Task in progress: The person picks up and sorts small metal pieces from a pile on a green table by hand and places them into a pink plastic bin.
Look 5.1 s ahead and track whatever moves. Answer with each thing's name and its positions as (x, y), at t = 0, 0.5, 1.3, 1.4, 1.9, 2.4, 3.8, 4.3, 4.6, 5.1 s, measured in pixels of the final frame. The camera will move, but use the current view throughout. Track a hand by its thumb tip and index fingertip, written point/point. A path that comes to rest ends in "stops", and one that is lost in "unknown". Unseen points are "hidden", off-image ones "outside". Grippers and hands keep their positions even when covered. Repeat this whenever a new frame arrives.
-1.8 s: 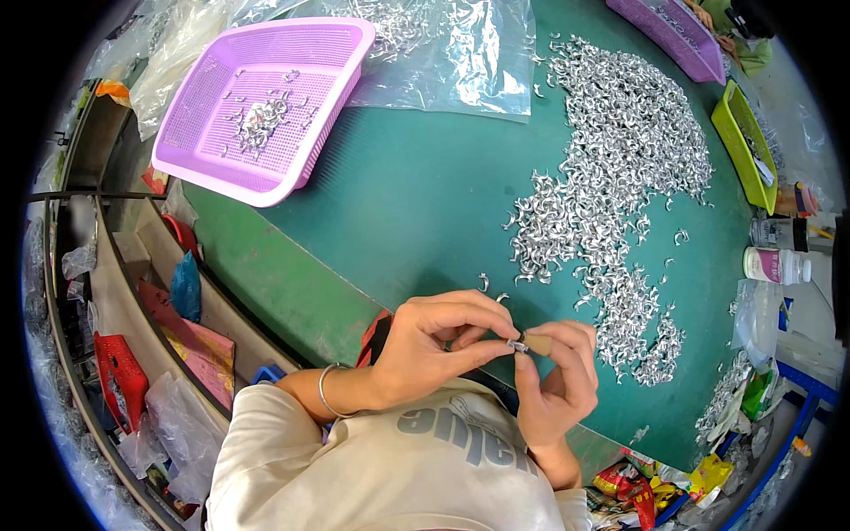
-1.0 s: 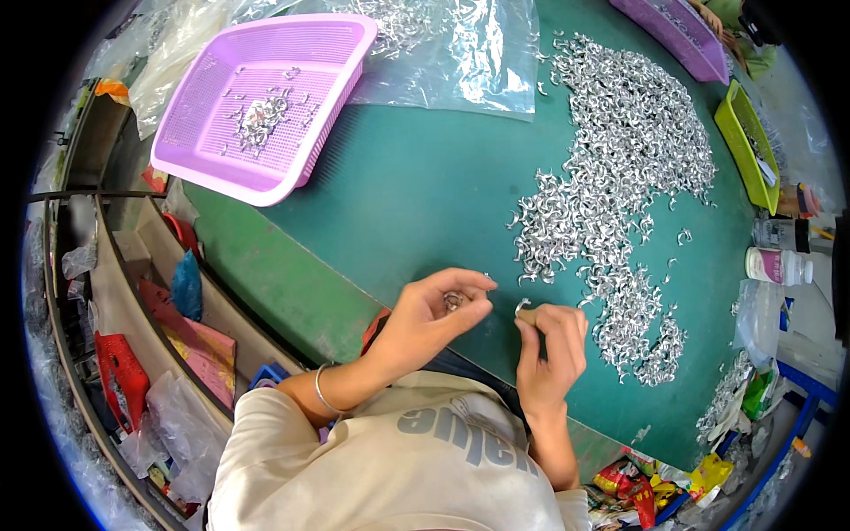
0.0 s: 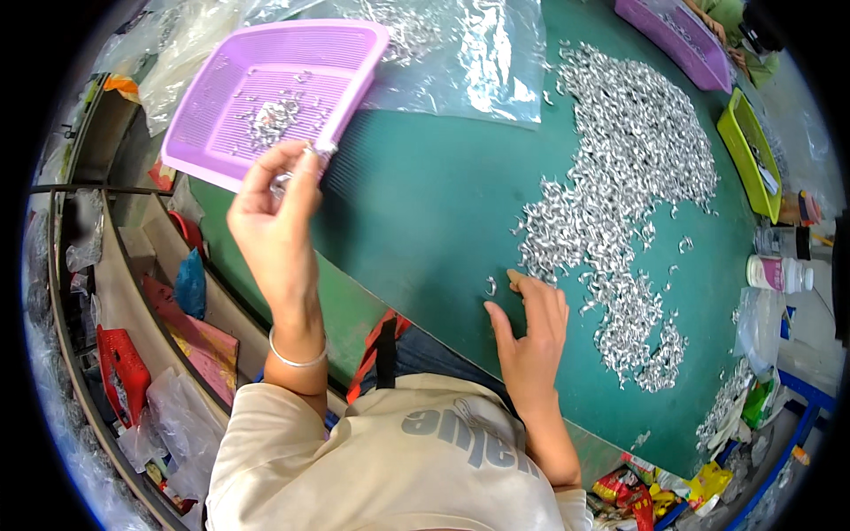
handful of small metal pieces: (280, 185) (467, 297) hidden hidden hidden hidden (466, 301) (477, 310) (484, 316) (496, 326)
small curved metal piece: (491, 284) (491, 284) (491, 284) (491, 284) (491, 284) (522, 287) hidden hidden hidden hidden
small curved metal piece: hidden (520, 306) (527, 334) (532, 336) (473, 244) hidden hidden hidden hidden hidden
small curved metal piece: hidden hidden hidden hidden hidden hidden (535, 307) (548, 334) (548, 343) (547, 344)
left hand: (321, 161)/(318, 145) (504, 316)/(510, 295) (510, 348)/(519, 329) (511, 353)/(521, 334) (438, 266)/(437, 246) (500, 281)/(517, 284) (505, 318)/(515, 290) (524, 343)/(536, 325) (524, 351)/(534, 335) (528, 346)/(534, 342)
right hand: (495, 307)/(516, 278) (524, 314)/(532, 295) (528, 332)/(528, 318) (530, 336)/(525, 326) (535, 317)/(531, 305) (513, 316)/(528, 278) (526, 307)/(533, 293) (544, 341)/(550, 321) (539, 348)/(553, 331) (535, 349)/(549, 334)

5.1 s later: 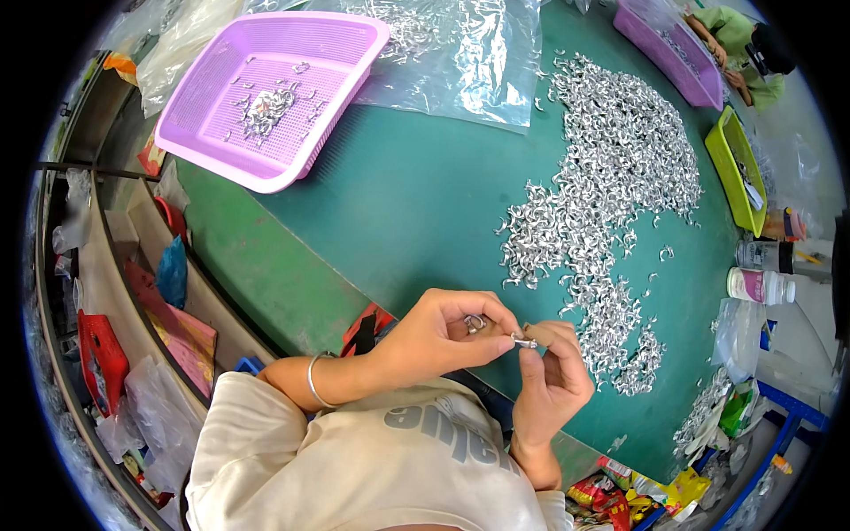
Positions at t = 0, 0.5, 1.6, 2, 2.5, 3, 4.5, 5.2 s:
handful of small metal pieces: (474, 323) hidden (456, 302) (463, 289) (469, 275) hidden (484, 325) (448, 293)
small curved metal piece: hidden hidden hidden hidden (512, 284) (528, 310) hidden hidden
left hand: (506, 344)/(512, 340) (505, 361)/(520, 352) (461, 282)/(465, 294) (483, 286)/(493, 270) (503, 284)/(507, 276) (513, 307)/(529, 314) (510, 338)/(509, 340) (476, 296)/(487, 286)
right hand: (513, 347)/(526, 333) (523, 347)/(523, 331) (516, 301)/(524, 282) (516, 293)/(531, 278) (534, 306)/(546, 285) (526, 318)/(538, 298) (515, 345)/(527, 333) (528, 301)/(539, 292)

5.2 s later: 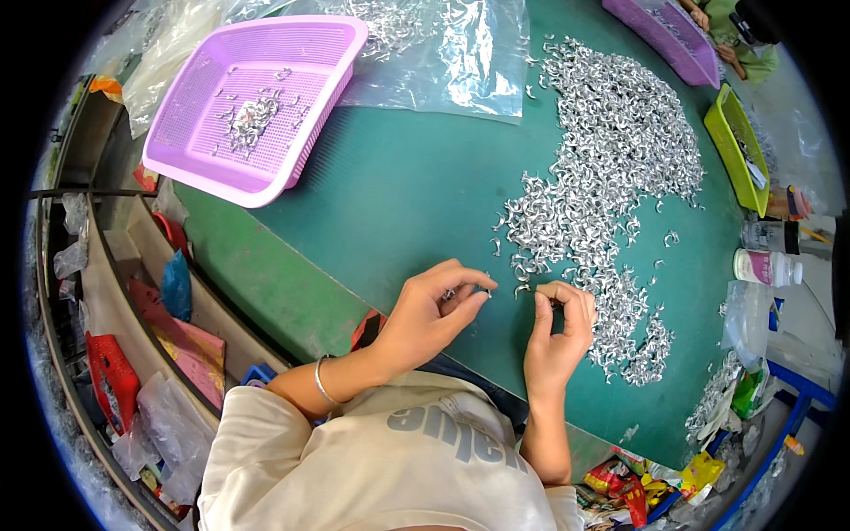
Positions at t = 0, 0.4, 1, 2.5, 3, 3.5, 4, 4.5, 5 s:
handful of small metal pieces: (449, 293) (453, 302) (460, 316) (444, 301) (466, 320) (474, 321) (452, 306) (469, 314) (468, 324)
small curved metal piece: (522, 288) (491, 296) (514, 329) hidden hidden hidden hidden hidden hidden
small curved metal piece: hidden hidden (522, 288) (494, 305) (511, 332) (506, 341) hidden hidden hidden
small curved metal piece: hidden hidden hidden (521, 288) (521, 288) (521, 288) (528, 287) (517, 328) (519, 337)
left hand: (478, 295)/(489, 285) (469, 300)/(481, 283) (498, 343)/(500, 330) (472, 315)/(481, 296) (491, 335)/(503, 324) (491, 326)/(495, 338) (482, 300)/(496, 303) (502, 326)/(509, 314) (507, 335)/(510, 329)
right hand: (531, 297)/(542, 288) (496, 305)/(504, 298) (506, 339)/(518, 321) (502, 311)/(506, 303) (502, 341)/(521, 329) (505, 342)/(519, 332) (525, 301)/(535, 290) (514, 334)/(533, 322) (514, 336)/(526, 328)

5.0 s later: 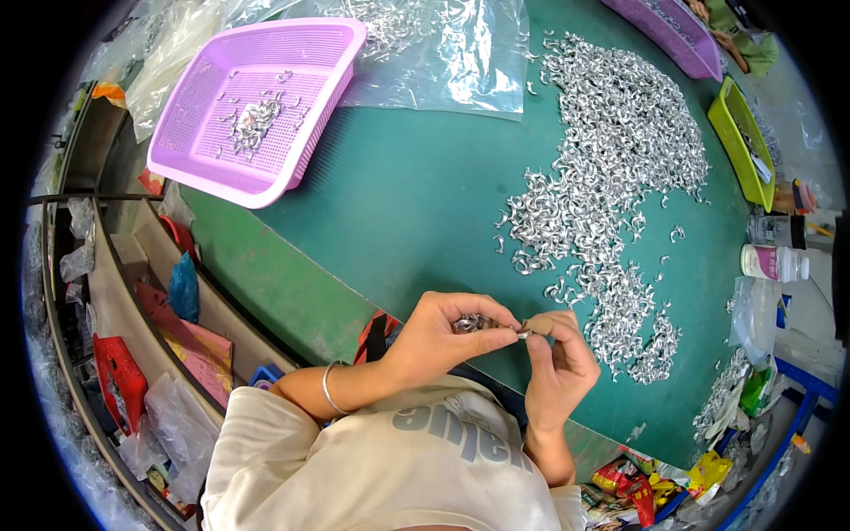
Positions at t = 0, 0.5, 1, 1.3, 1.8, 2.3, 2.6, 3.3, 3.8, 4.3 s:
handful of small metal pieces: (471, 323) (478, 321) (208, 159) (403, 264) (473, 310) (483, 320) (478, 324) (469, 323) (476, 321) (482, 319)
small curved metal piece: hidden hidden hidden hidden (519, 316) (523, 324) (525, 329) (480, 315) hidden hidden
left hand: (510, 333)/(514, 327) (508, 330)/(517, 326) (235, 126)/(223, 110) (435, 244)/(453, 233) (509, 321)/(515, 312) (511, 328)/(518, 330) (510, 330)/(520, 325) (481, 300)/(503, 308) (490, 292)/(511, 293) (522, 334)/(531, 310)
right hand: (518, 334)/(530, 325) (512, 338)/(531, 328) (522, 280)/(533, 259) (549, 291)/(551, 279) (525, 325)/(529, 305) (516, 338)/(529, 322) (522, 335)/(533, 325) (534, 292)/(540, 272) (539, 287)/(541, 274) (542, 319)/(546, 311)

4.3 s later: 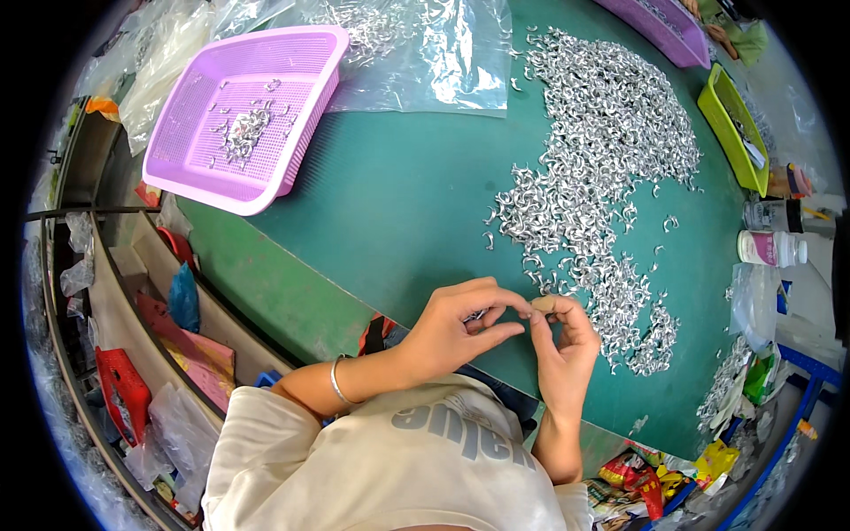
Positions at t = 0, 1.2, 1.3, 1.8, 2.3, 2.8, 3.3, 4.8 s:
handful of small metal pieces: (474, 316) (481, 334) (481, 335) (465, 321) (471, 318) (476, 314) (481, 311) hidden
small curved metal piece: hidden hidden hidden (585, 295) (724, 294) hidden hidden hidden
left hand: (514, 329)/(523, 305) (503, 321)/(508, 330) (496, 315)/(497, 326) (477, 308)/(497, 308) (492, 289)/(505, 293) (524, 300)/(535, 307) (514, 310)/(522, 303) (501, 263)/(516, 249)
right hand: (535, 314)/(538, 306) (543, 325)/(559, 309) (554, 310)/(566, 297) (593, 302)/(600, 300) (726, 298)/(729, 297) (588, 309)/(618, 279) (544, 355)/(548, 336) (634, 325)/(644, 315)

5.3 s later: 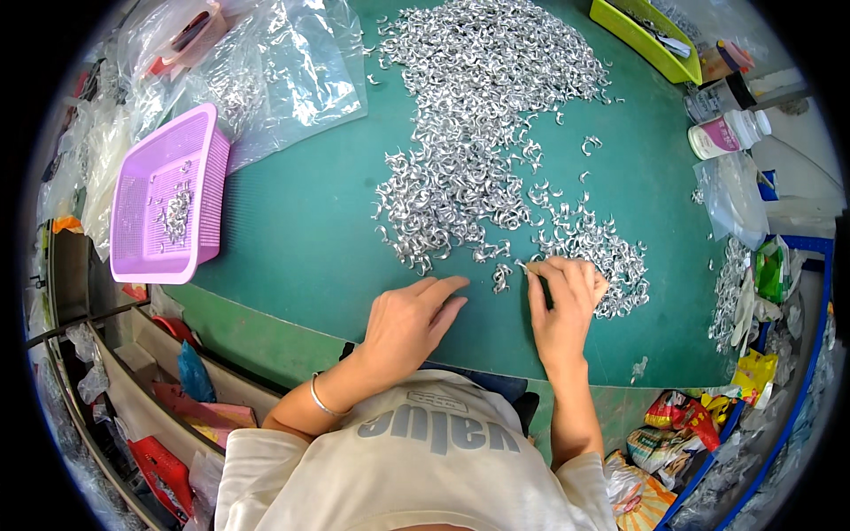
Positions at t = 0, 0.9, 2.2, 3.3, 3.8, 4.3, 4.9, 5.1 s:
small curved metal piece: (522, 265) (197, 205) hidden hidden hidden hidden hidden hidden
small curved metal piece: hidden hidden hidden (510, 273) (503, 315) (501, 322) (447, 310) hidden
left hand: (460, 304)/(467, 281) (197, 221)/(194, 214) (486, 327)/(491, 317) (452, 308)/(471, 316) (488, 316)/(497, 304) (483, 318)/(499, 324) (465, 308)/(481, 316) (463, 302)/(482, 314)
right hand: (534, 279)/(537, 268) (513, 297)/(526, 271) (496, 336)/(510, 319) (513, 286)/(520, 270) (497, 324)/(516, 307) (493, 328)/(512, 318) (520, 282)/(531, 261) (526, 277)/(530, 265)

